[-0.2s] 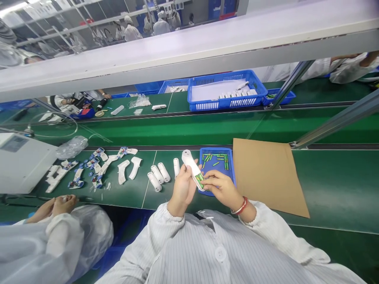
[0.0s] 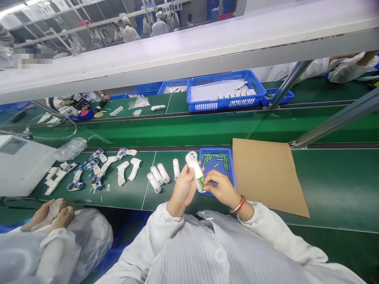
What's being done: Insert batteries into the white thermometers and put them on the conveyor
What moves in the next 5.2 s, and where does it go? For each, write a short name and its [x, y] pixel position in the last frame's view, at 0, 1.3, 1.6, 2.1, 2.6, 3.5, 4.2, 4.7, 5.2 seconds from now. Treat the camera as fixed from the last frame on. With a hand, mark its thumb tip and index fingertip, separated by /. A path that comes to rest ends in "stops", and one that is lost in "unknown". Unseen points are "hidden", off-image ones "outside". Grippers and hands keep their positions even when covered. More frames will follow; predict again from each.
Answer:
white thermometer: [196, 170] [193, 117] [194, 115] [252, 129] stops
white thermometer: [176, 169] hidden hidden [176, 169] [189, 171] [188, 166] [195, 166] [191, 169] [191, 166]
green battery: hidden hidden hidden hidden [213, 175] [213, 175] [200, 180] [195, 180] [195, 177]
left hand: [194, 166]/[196, 162] [193, 129]/[192, 130] [197, 129]/[192, 129] [178, 163]/[175, 159] [183, 175]/[189, 167] [182, 163]/[189, 161] [193, 166]/[200, 166] [186, 165]/[191, 164] [186, 164]/[190, 162]
right hand: [203, 186]/[204, 186] [216, 189]/[214, 185] [207, 189]/[205, 185] [208, 187]/[204, 187] [210, 170]/[208, 175] [212, 171]/[208, 170] [200, 187]/[194, 183] [217, 173]/[218, 174] [210, 172]/[206, 165]

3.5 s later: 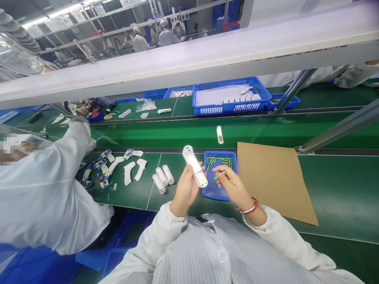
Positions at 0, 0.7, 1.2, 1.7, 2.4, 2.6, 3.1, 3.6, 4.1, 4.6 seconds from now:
white thermometer: [195, 166] [201, 167] [200, 167] [204, 161] [209, 163] [208, 165] [213, 168] [209, 161] [190, 122] [215, 134]
green battery: [219, 176] [206, 181] [201, 181] [201, 178] [204, 181] [205, 182] [209, 185] [208, 181] hidden hidden
green battery: hidden hidden hidden [215, 171] [209, 179] [208, 180] [212, 184] [210, 180] hidden hidden
left hand: [189, 164]/[196, 162] [199, 167]/[206, 168] [192, 166]/[197, 165] [192, 165]/[196, 163] [195, 166]/[199, 163] [197, 166]/[201, 164] [204, 169]/[211, 171] [203, 166]/[207, 168] [187, 141]/[188, 144] [185, 148]/[181, 146]
right hand: [218, 172]/[214, 172] [206, 188]/[200, 184] [221, 176]/[223, 177] [215, 174]/[211, 167] [214, 184]/[206, 178] [212, 186]/[204, 182] [208, 192]/[214, 184] [212, 174]/[217, 179] [218, 196]/[215, 192] unknown

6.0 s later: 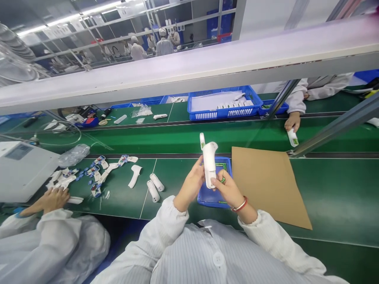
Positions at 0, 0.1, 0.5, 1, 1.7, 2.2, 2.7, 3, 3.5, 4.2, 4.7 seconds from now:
white thermometer: [209, 164] [204, 166] [204, 170] [206, 174] [209, 179] [200, 176] [198, 176] [197, 173] [198, 175] [196, 174] [203, 175]
green battery: [223, 181] [222, 182] [228, 183] [226, 186] [214, 197] [203, 187] [201, 187] [200, 184] [202, 186] [201, 186] [206, 189]
green battery: hidden hidden hidden hidden hidden hidden hidden [210, 179] [211, 182] [204, 185] [209, 189]
left hand: [200, 165]/[203, 157] [202, 164]/[209, 162] [201, 169]/[207, 165] [204, 171]/[210, 168] [208, 174]/[215, 174] [197, 171]/[201, 168] [195, 171]/[199, 169] [195, 169]/[198, 168] [195, 170]/[199, 167] [194, 169]/[199, 167] [200, 172]/[207, 172]
right hand: [212, 178]/[221, 181] [213, 180]/[219, 182] [221, 190]/[223, 174] [225, 190]/[225, 183] [213, 192]/[207, 190] [220, 181]/[216, 179] [213, 193]/[213, 192] [210, 181]/[207, 175] [213, 186]/[211, 184] [209, 191]/[203, 186] [208, 198]/[213, 188]

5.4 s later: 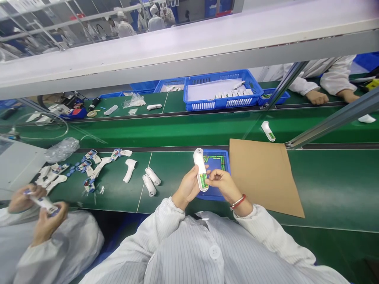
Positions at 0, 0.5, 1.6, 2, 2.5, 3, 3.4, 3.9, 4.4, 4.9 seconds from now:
white thermometer: [201, 169] [201, 155] [189, 124] [195, 131] stops
white thermometer: [149, 185] [149, 185] [149, 185] [149, 185] [148, 182] [169, 185] [196, 189] [182, 177] [191, 161] [202, 158]
green battery: [202, 181] [201, 171] hidden hidden hidden hidden hidden hidden hidden hidden
green battery: [205, 181] [204, 170] hidden hidden hidden hidden hidden hidden hidden hidden
green battery: hidden hidden hidden hidden hidden hidden [208, 187] [214, 181] [222, 173] [209, 178]
left hand: [197, 165]/[205, 165] [199, 156]/[204, 157] [190, 130]/[185, 129] [175, 151]/[171, 148] [153, 181]/[147, 181] unknown
right hand: [205, 181]/[213, 181] [206, 170]/[211, 171] [210, 178]/[210, 181] [209, 172]/[204, 168] [203, 172]/[201, 173] [208, 177]/[209, 183] [198, 192]/[204, 187] [214, 178]/[207, 183] [222, 171]/[224, 165] [211, 177]/[214, 173]

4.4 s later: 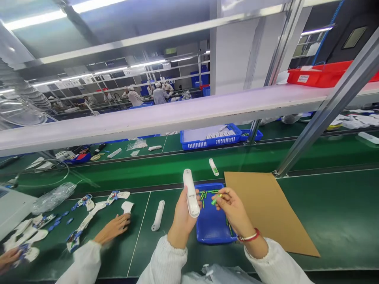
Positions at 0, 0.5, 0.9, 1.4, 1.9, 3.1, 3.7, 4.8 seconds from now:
white thermometer: [191, 192] [198, 188] [200, 190] [196, 195] [191, 196] [188, 196] [189, 198] [185, 193]
green battery: [217, 199] [207, 204] [205, 205] [199, 207] [193, 209] [194, 213] [195, 214] [185, 205]
green battery: hidden hidden hidden hidden hidden [198, 213] [198, 212] [187, 205]
left hand: [189, 186]/[196, 188] [196, 184]/[204, 188] [199, 186]/[202, 188] [193, 189]/[199, 193] [189, 191]/[196, 194] [186, 193]/[195, 196] [186, 193]/[196, 197] [192, 195]/[189, 195]
right hand: [216, 197]/[218, 192] [208, 203]/[210, 200] [205, 203]/[203, 201] [214, 195]/[210, 194] unknown

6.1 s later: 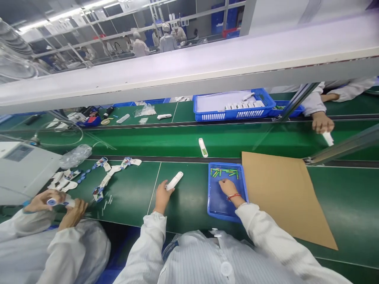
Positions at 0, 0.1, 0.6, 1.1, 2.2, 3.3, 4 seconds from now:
white thermometer: [174, 181] [175, 181] [195, 203] [215, 226] [219, 202] [217, 202] [210, 195]
green battery: hidden [223, 182] [228, 194] [233, 224] [220, 210] [218, 208] [210, 202]
left hand: [173, 187]/[167, 180] [174, 183]/[165, 175] [177, 171]/[192, 171] [191, 177]/[213, 179] [201, 173]/[218, 180] [198, 173]/[217, 179] [195, 172]/[207, 174]
right hand: [220, 181]/[218, 183] [223, 181]/[220, 182] [230, 200]/[228, 189] [238, 223]/[239, 212] [221, 216]/[214, 210] [222, 212]/[217, 204] [234, 191]/[227, 185]

